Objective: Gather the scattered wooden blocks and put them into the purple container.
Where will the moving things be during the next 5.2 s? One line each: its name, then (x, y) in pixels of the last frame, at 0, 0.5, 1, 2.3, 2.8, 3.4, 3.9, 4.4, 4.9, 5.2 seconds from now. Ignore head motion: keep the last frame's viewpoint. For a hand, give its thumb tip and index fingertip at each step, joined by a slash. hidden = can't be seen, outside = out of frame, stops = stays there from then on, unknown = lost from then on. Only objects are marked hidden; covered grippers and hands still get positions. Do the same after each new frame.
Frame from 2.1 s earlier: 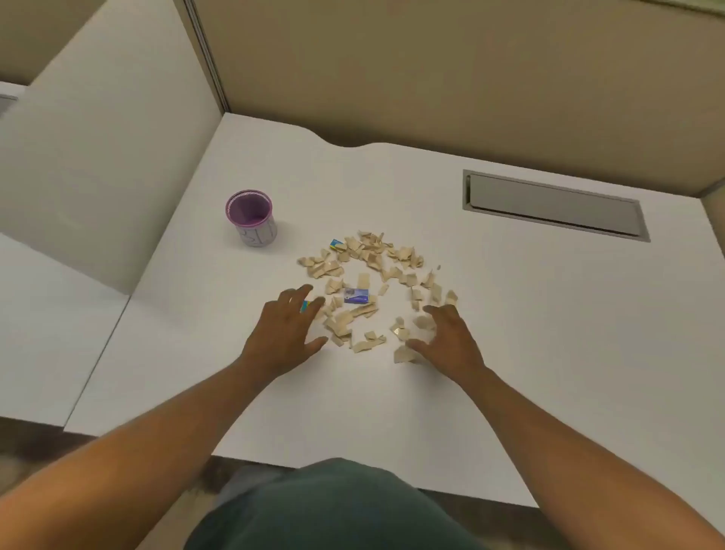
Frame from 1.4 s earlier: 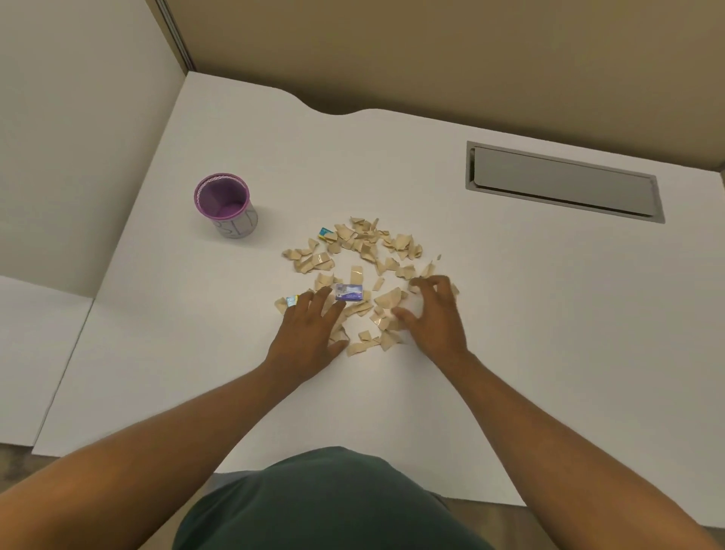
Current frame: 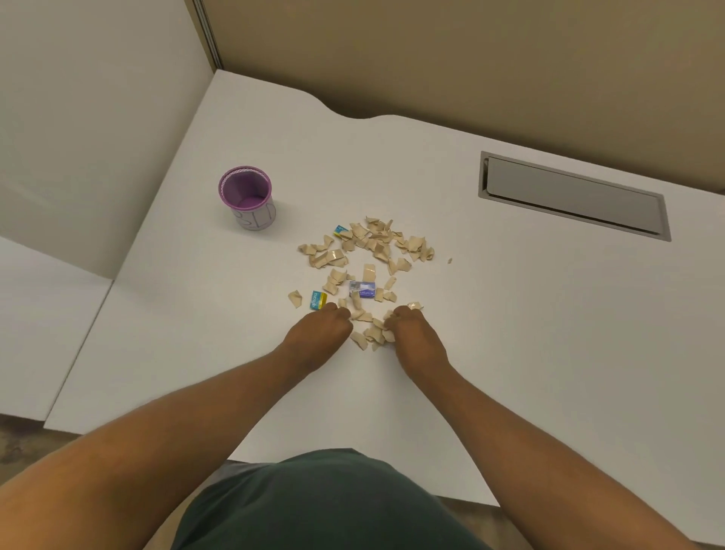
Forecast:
pile of beige wooden pieces: (372, 323) (390, 328) (392, 331) (258, 192) (339, 279) (354, 259) (363, 259) (348, 261) (344, 237) (261, 175)
left hand: (332, 329)/(338, 329) (294, 254)/(302, 252) (256, 186)/(253, 168) (285, 317)/(275, 258) stops
right hand: (399, 333)/(388, 330) (398, 338)/(392, 339) (395, 336)/(386, 328) (253, 193)/(251, 185) (244, 183)/(240, 169) (346, 245)/(359, 224) (352, 256)/(375, 233) (363, 266)/(352, 259) (327, 231)/(331, 222) (249, 175)/(248, 166)

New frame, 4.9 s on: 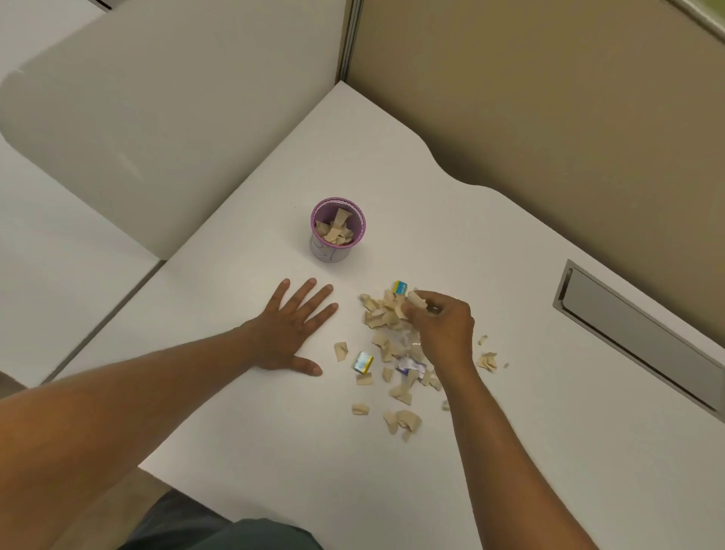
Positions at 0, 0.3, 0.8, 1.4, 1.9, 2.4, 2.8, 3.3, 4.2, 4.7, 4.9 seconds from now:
pile of beige wooden pieces: (412, 304) (360, 217) (395, 337) (390, 322) (384, 312) (398, 339) (410, 346) (409, 343) (403, 322) (338, 221) (326, 225)
right hand: (407, 302)/(412, 292) (355, 219)/(356, 208) (340, 221)/(335, 198) (407, 314)/(411, 297) (376, 308)/(388, 289) (400, 336)/(401, 321) (364, 321)/(379, 291) (433, 315)/(446, 297) (412, 329)/(404, 322) (341, 219)/(332, 213) (330, 232)/(328, 221)

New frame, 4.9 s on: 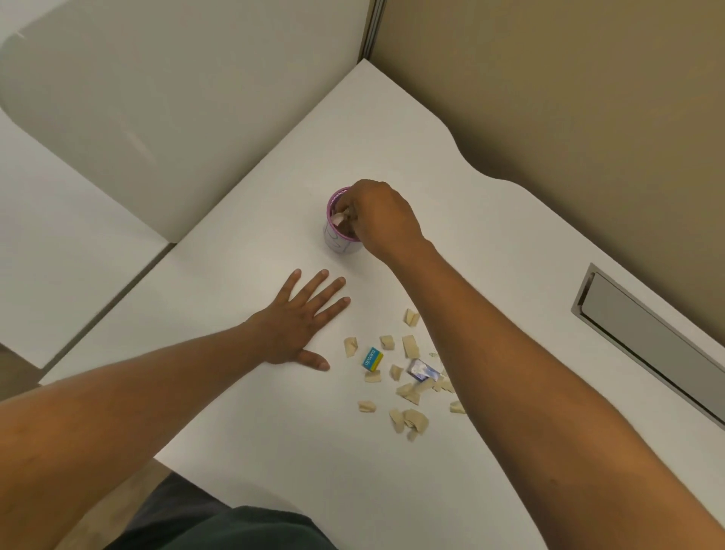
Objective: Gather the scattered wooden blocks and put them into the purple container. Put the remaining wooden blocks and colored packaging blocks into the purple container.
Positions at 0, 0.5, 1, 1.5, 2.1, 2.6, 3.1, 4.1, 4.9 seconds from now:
blue and yellow eraser: (373, 359) (373, 359) (373, 359) (379, 365) (374, 328) stops
purple and white eraser: (423, 371) (423, 371) (423, 371) (413, 372) (408, 342) stops
pile of beige wooden pieces: (342, 215) (414, 378) (426, 387) (404, 398) (410, 399) (406, 407) (398, 409) (401, 406) (417, 380)
left hand: (331, 362)/(345, 293) (331, 362)/(343, 293) (338, 371)/(343, 303) (361, 395)/(371, 367) (352, 388)/(356, 338) (386, 429)/(412, 381) (383, 398)/(388, 391) (358, 221)/(356, 204) (343, 358)/(347, 304)
right hand: (346, 223)/(344, 212) (441, 250)/(429, 237) (458, 390)/(462, 373) (426, 410)/(422, 383) (444, 398)/(444, 376) (397, 426)/(425, 381) (421, 427)/(412, 417) (421, 426)/(408, 410) (429, 395)/(426, 386)

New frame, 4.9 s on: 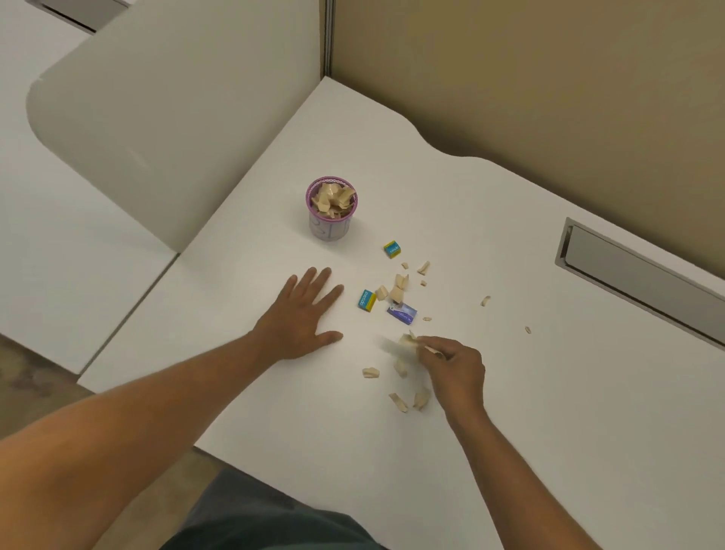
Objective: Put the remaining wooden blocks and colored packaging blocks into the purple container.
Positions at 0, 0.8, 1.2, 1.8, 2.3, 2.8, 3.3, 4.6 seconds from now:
pile of beige wooden pieces: (415, 344) (327, 204) (397, 290) (397, 290) (400, 283) (403, 275) (422, 298) (454, 327)
left hand: (342, 330)/(339, 282) (340, 366)/(336, 283) (342, 366)/(335, 282) (346, 365)/(334, 278) (348, 367)/(337, 278) (349, 368)/(339, 279) (351, 371)/(340, 279) (354, 374)/(341, 283)
right hand: (422, 347)/(418, 340) (341, 213)/(339, 206) (340, 206)/(327, 198) (412, 260)/(428, 252) (388, 297)/(385, 270) (416, 294)/(410, 290) (438, 302)/(424, 284) (509, 325)/(536, 314)

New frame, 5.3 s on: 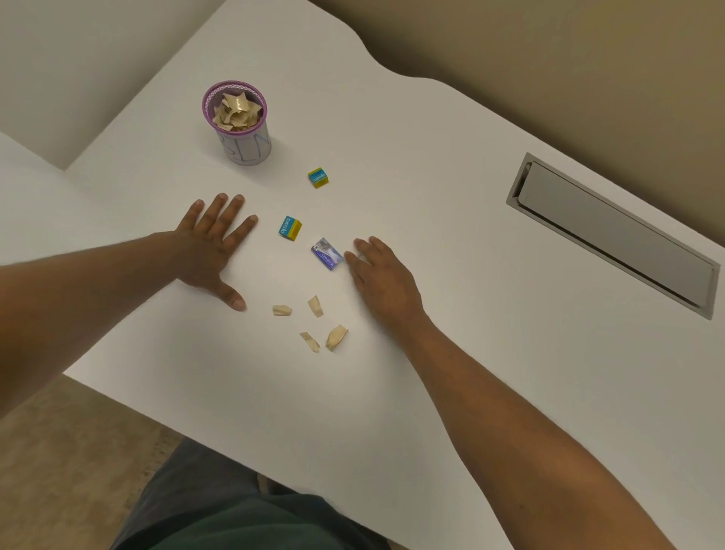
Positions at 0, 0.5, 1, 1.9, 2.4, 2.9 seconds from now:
pile of beige wooden pieces: (381, 267) (379, 267) (372, 261) (270, 128) (225, 111) (303, 318)
left hand: (254, 307)/(252, 208) (253, 306)/(251, 209) (251, 306)/(250, 209) (249, 301)/(249, 210) (251, 301)/(249, 210) (245, 294)/(244, 205)
right hand: (358, 270)/(351, 251) (384, 300)/(387, 247) (381, 271)/(374, 267) (278, 116)/(278, 105) (233, 107)/(225, 107) (331, 259)/(335, 239)

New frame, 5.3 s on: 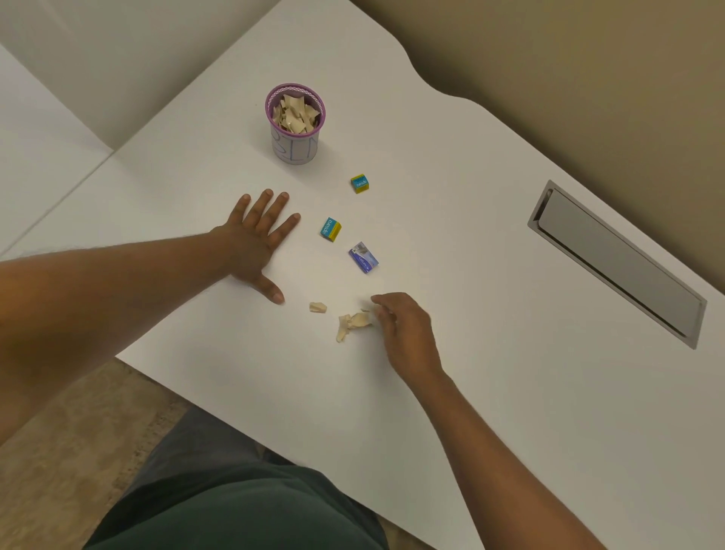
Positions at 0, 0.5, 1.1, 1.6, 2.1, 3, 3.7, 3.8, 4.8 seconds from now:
pile of beige wooden pieces: (355, 323) (343, 321) (345, 263) (290, 102) (287, 114) (295, 114) stops
right hand: (384, 307)/(376, 297) (361, 330)/(349, 314) (352, 265)/(344, 260) (300, 99)/(288, 87) (301, 116)/(300, 116) (327, 313)/(336, 297) (329, 288)/(317, 280) (321, 243)/(313, 230) (344, 249)/(355, 223)

